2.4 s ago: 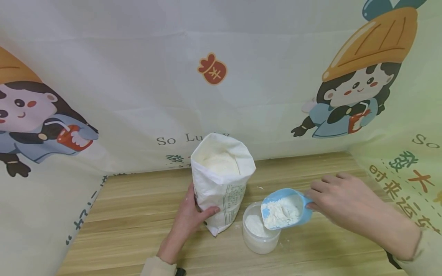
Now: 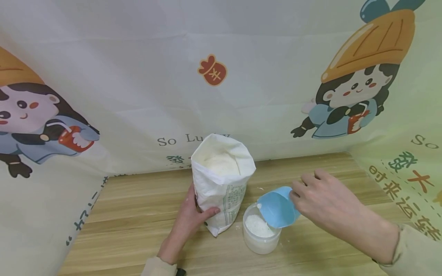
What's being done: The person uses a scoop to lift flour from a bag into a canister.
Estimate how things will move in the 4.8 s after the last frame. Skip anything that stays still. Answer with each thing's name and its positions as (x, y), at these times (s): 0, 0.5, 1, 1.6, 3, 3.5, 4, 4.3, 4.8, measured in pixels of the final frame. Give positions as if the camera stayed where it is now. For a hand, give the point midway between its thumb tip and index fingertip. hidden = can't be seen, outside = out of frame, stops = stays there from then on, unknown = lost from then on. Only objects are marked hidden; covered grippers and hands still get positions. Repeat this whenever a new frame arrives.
light blue plastic scoop: (281, 206) (279, 206) (279, 206) (287, 198) (262, 152) (245, 152) (239, 159) (237, 162) (236, 165)
right hand: (293, 194) (291, 193) (290, 193) (295, 191) (276, 155) (258, 148) (252, 149) (247, 150) (245, 155)

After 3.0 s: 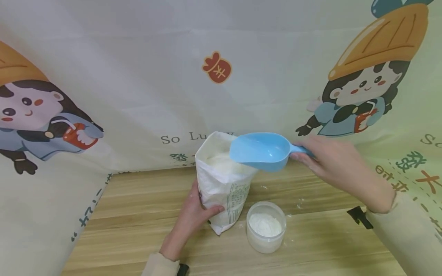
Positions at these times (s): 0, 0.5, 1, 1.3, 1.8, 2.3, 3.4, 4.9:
light blue plastic scoop: (267, 151) (250, 151) (243, 157) (242, 160) (240, 164) (237, 166) (230, 167) (232, 163)
right hand: (281, 154) (263, 147) (257, 148) (252, 148) (250, 154) (246, 160) (235, 168) (241, 167)

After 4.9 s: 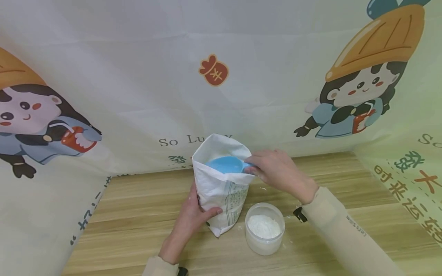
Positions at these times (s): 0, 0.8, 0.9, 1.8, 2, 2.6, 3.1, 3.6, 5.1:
light blue plastic scoop: (231, 165) (233, 158) (234, 158) (233, 162) (230, 163) (228, 163) (231, 162) (235, 159) (264, 155)
right hand: (239, 168) (244, 159) (246, 158) (243, 164) (237, 165) (236, 167) (242, 166) (246, 164) (276, 162)

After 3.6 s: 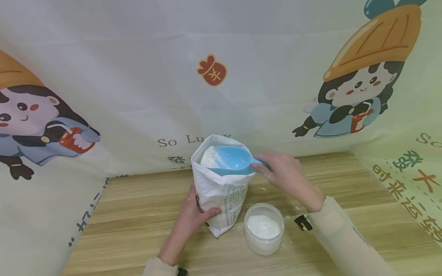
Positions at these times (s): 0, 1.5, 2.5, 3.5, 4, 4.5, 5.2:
light blue plastic scoop: (233, 159) (262, 155) (278, 174) (298, 197) (300, 204) (297, 207) (292, 208)
right hand: (244, 164) (274, 162) (291, 180) (307, 198) (309, 203) (306, 201) (302, 200)

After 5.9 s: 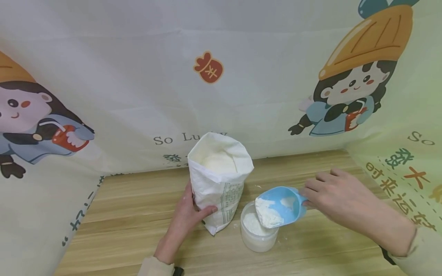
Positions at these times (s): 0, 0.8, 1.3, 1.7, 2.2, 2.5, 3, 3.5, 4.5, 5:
light blue plastic scoop: (285, 205) (281, 206) (276, 205) (275, 202) (276, 200) (279, 201) (290, 183) (278, 155) (235, 159) (234, 164)
right hand: (293, 196) (290, 195) (287, 190) (287, 189) (288, 189) (290, 192) (305, 179) (293, 159) (248, 156) (247, 160)

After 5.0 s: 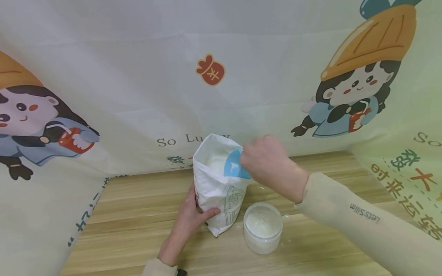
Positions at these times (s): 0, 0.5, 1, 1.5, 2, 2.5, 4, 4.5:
light blue plastic scoop: (236, 165) (229, 163) (225, 162) (224, 164) (226, 164) (230, 160) (268, 161) (277, 167)
right hand: (249, 161) (240, 162) (236, 163) (233, 168) (237, 168) (241, 164) (280, 166) (289, 172)

